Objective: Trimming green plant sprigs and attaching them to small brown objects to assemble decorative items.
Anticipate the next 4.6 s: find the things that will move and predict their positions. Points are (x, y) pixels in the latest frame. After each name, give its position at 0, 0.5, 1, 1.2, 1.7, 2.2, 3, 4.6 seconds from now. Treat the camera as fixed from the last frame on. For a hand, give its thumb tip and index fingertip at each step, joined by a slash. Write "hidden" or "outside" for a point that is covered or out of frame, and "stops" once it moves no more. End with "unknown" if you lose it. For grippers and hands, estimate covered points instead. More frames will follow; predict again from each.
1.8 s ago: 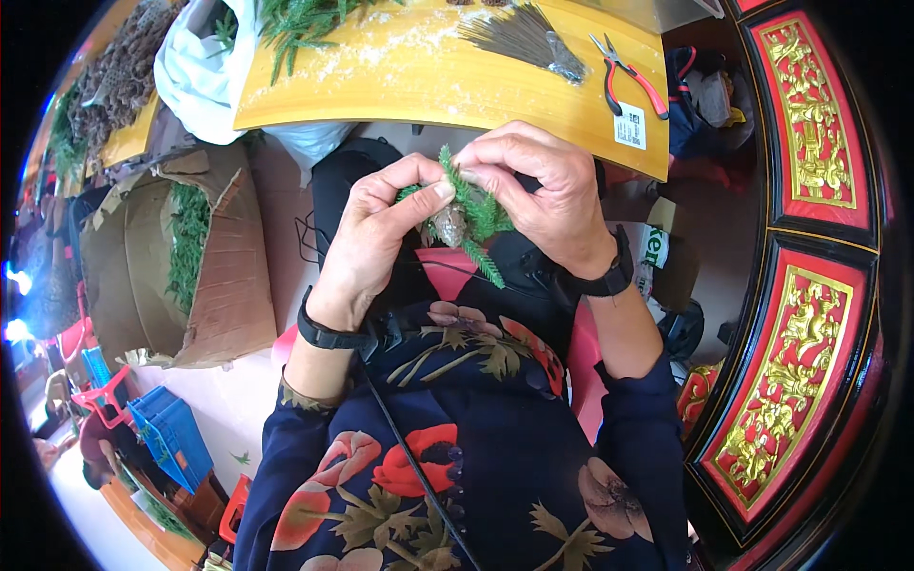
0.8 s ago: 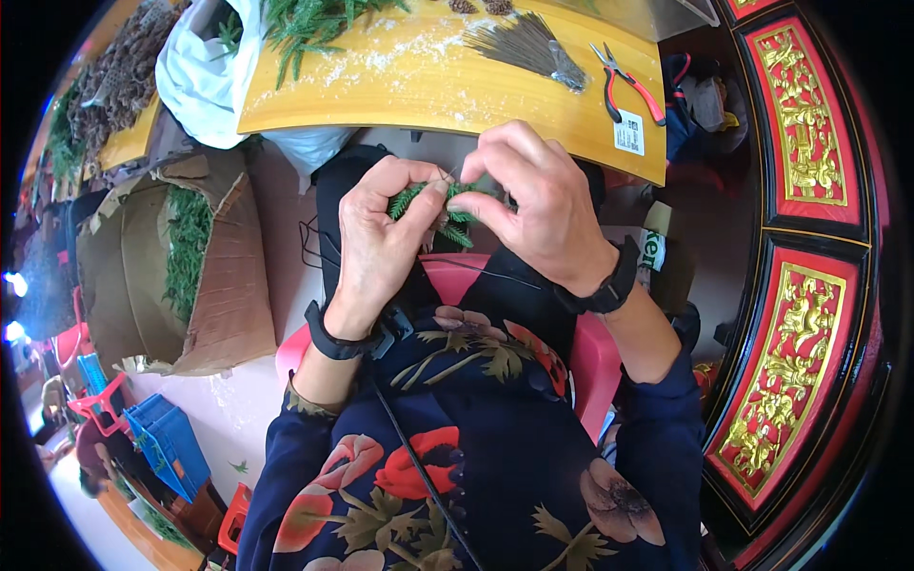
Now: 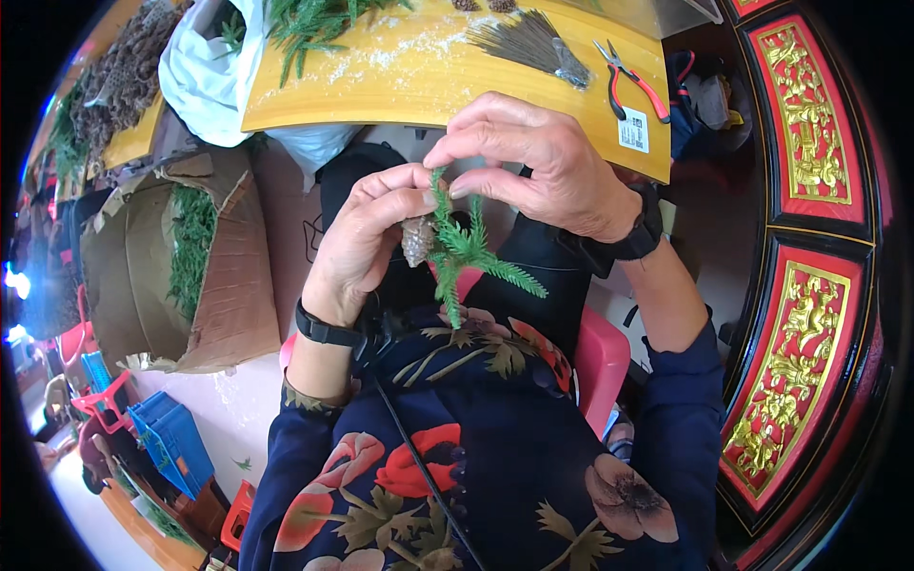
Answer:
green sprig with attached pine cone: (457, 243) (454, 239) (450, 213) (455, 224) (446, 246) (445, 191) (469, 193) (460, 277)
red-handled pliers: (626, 79) (626, 79) (626, 79) (626, 79) (626, 79) (626, 79) (625, 77) (507, 189)
left hand: (427, 196)/(436, 195) (430, 191)/(444, 188) (429, 183)/(441, 183) (433, 194)/(445, 196) (430, 208)/(437, 219) (438, 183)/(431, 182) (456, 184)/(447, 181) (420, 216)/(456, 201)
right hand: (464, 181)/(446, 159) (461, 187)/(447, 176) (467, 187)/(457, 176) (471, 182)/(459, 173) (468, 199)/(452, 190) (456, 214)/(470, 172) (614, 115)/(642, 95) (528, 185)/(507, 158)

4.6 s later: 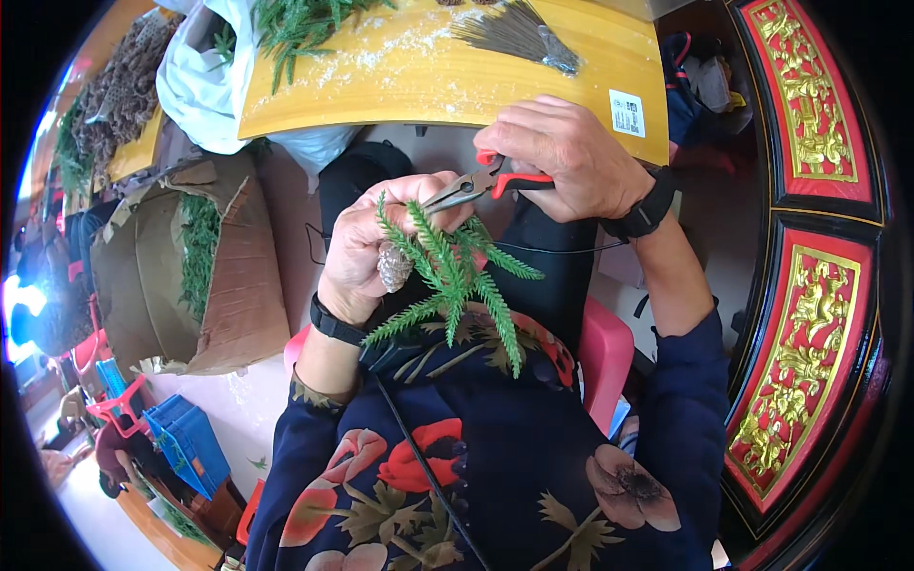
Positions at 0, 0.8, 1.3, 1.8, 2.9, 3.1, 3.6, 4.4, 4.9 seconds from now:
green sprig with attached pine cone: (446, 271) (429, 185) (434, 181) (431, 174) (432, 188) (432, 187) (428, 195) (398, 168) (414, 170)
red-handled pliers: (488, 181) (485, 170) (479, 184) (475, 178) (465, 182) (464, 183) (456, 174) (444, 146) (454, 162)
left hand: (402, 213)/(438, 196) (428, 178)/(419, 162) (427, 176)/(417, 160) (422, 173)/(413, 157) (421, 175)/(416, 163) (421, 176)/(416, 162) (414, 174)/(411, 165) (377, 162)/(376, 145) (399, 179)/(395, 154)
right hand: (517, 176)/(492, 150) (515, 196)/(512, 184) (502, 215)/(512, 203) (494, 208)/(509, 197) (479, 209)/(494, 200) (475, 212)/(487, 201) (472, 201)/(484, 194) (484, 172)/(481, 142) (494, 198)/(466, 178)

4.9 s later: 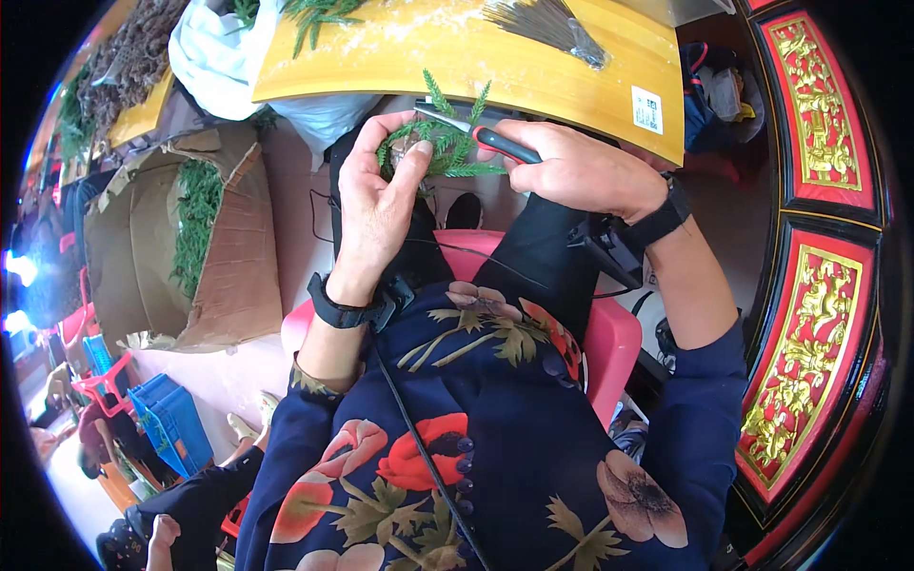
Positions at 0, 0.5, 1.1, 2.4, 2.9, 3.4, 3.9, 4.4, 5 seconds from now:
green sprig with attached pine cone: (440, 140) (443, 145) (445, 150) (436, 204) (464, 181) (481, 113) hidden hidden hidden
red-handled pliers: (483, 134) (482, 137) (480, 140) (483, 146) (498, 153) (550, 85) (657, 42) (639, 71) (643, 85)
left hand: (424, 146)/(421, 123) (428, 147)/(425, 126) (427, 149)/(425, 129) (400, 173)/(424, 155) (419, 160)/(444, 146) (406, 166)/(429, 135) (399, 181)/(412, 167) (477, 220)/(488, 211) (496, 216)/(496, 208)
right hand: (518, 175)/(489, 155) (525, 175)/(501, 150) (523, 179)/(509, 155) (526, 171)/(487, 144) (524, 183)/(498, 154) (552, 113)/(527, 87) (633, 36)/(634, 47) (615, 81)/(653, 77) (571, 36)/(575, 39)

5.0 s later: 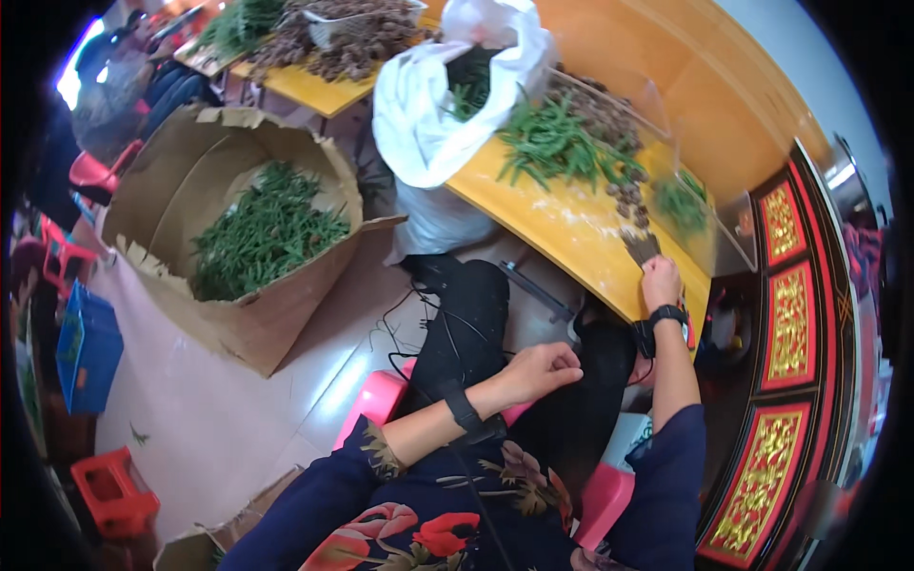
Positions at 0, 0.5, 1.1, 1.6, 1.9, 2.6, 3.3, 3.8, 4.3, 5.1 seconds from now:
small brown pine cone: hidden hidden hidden (588, 265) (569, 280) (569, 277) (570, 296) (570, 295) (561, 297) (561, 337)
thin brown wire: hidden hidden hidden (626, 267) (588, 299) (583, 297) (582, 296) (574, 291) (563, 281) (564, 309)
left hand: (574, 371)/(572, 367) (578, 294)/(575, 290) (609, 207)/(612, 195) (584, 258)/(586, 253) (560, 272)/(565, 258) (563, 279)/(569, 258) (559, 283)/(568, 275) (558, 283)/(569, 278) (547, 279)/(561, 277) (555, 311)/(567, 320)
right hand: (646, 264)/(647, 267) (650, 249)/(647, 252) (653, 257)/(648, 259) (634, 289)/(630, 289) (599, 308)/(602, 304) (589, 315)/(598, 305) (584, 310)/(597, 302) (586, 310)/(596, 306) (577, 320)/(587, 315) (593, 328)/(600, 325)

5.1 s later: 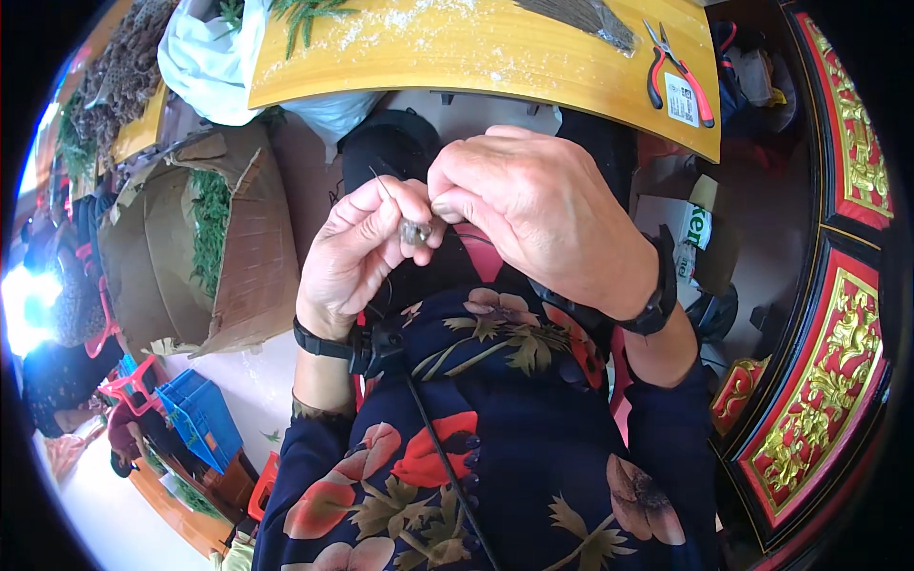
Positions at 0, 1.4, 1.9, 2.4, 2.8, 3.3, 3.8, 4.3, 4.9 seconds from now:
small brown pine cone: (414, 230) (414, 209) (431, 217) (408, 206) (422, 216) (432, 203) (441, 192) (436, 209) (431, 171)
thin brown wire: (388, 196) (403, 169) (417, 172) (415, 161) hidden hidden hidden (457, 151) (448, 146)
left hand: (383, 202)/(418, 197) (391, 188)/(414, 181) (420, 199)/(432, 195) (399, 184)/(402, 156) (414, 183)/(418, 160) (426, 183)/(452, 196) (455, 186)/(446, 189) (432, 187)/(457, 213) (441, 173)/(454, 179)
right hand: (457, 194)/(462, 186) (454, 178)/(452, 169) (430, 182)/(433, 186) (455, 152)/(450, 145) (461, 192)/(440, 181) (479, 198)/(452, 180) (481, 177)/(464, 169) (478, 171)/(457, 172) (471, 168)/(465, 163)

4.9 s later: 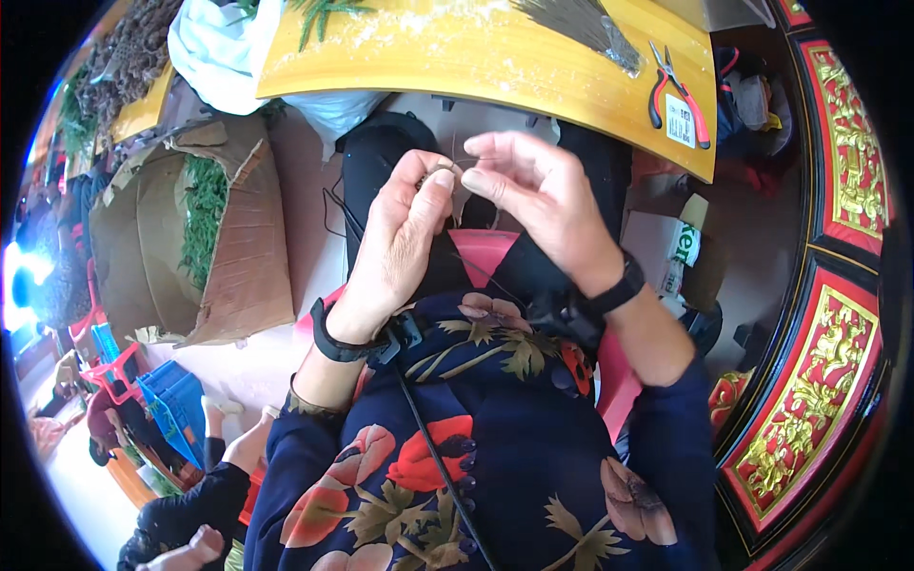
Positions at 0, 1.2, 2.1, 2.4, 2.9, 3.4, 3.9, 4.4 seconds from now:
small brown pine cone: (436, 174) (494, 215) (498, 219) (495, 217) (487, 303) (497, 318) (502, 305) hidden
green branched sprig: hidden outside outside (392, 83) (450, 234) (489, 263) (486, 259) (486, 250)
left hand: (446, 177)/(457, 184) outside outside (336, 98)/(365, 90) (402, 196)/(429, 194) (437, 267)/(443, 237) (450, 257)/(467, 247) (458, 254)/(470, 241)
right hand: (475, 174)/(469, 168) (518, 198)/(509, 196) (519, 201)/(510, 201) (515, 199)/(507, 197) (507, 281)/(511, 271) (505, 299)/(510, 288) (508, 289)/(513, 279) (508, 270)/(517, 265)

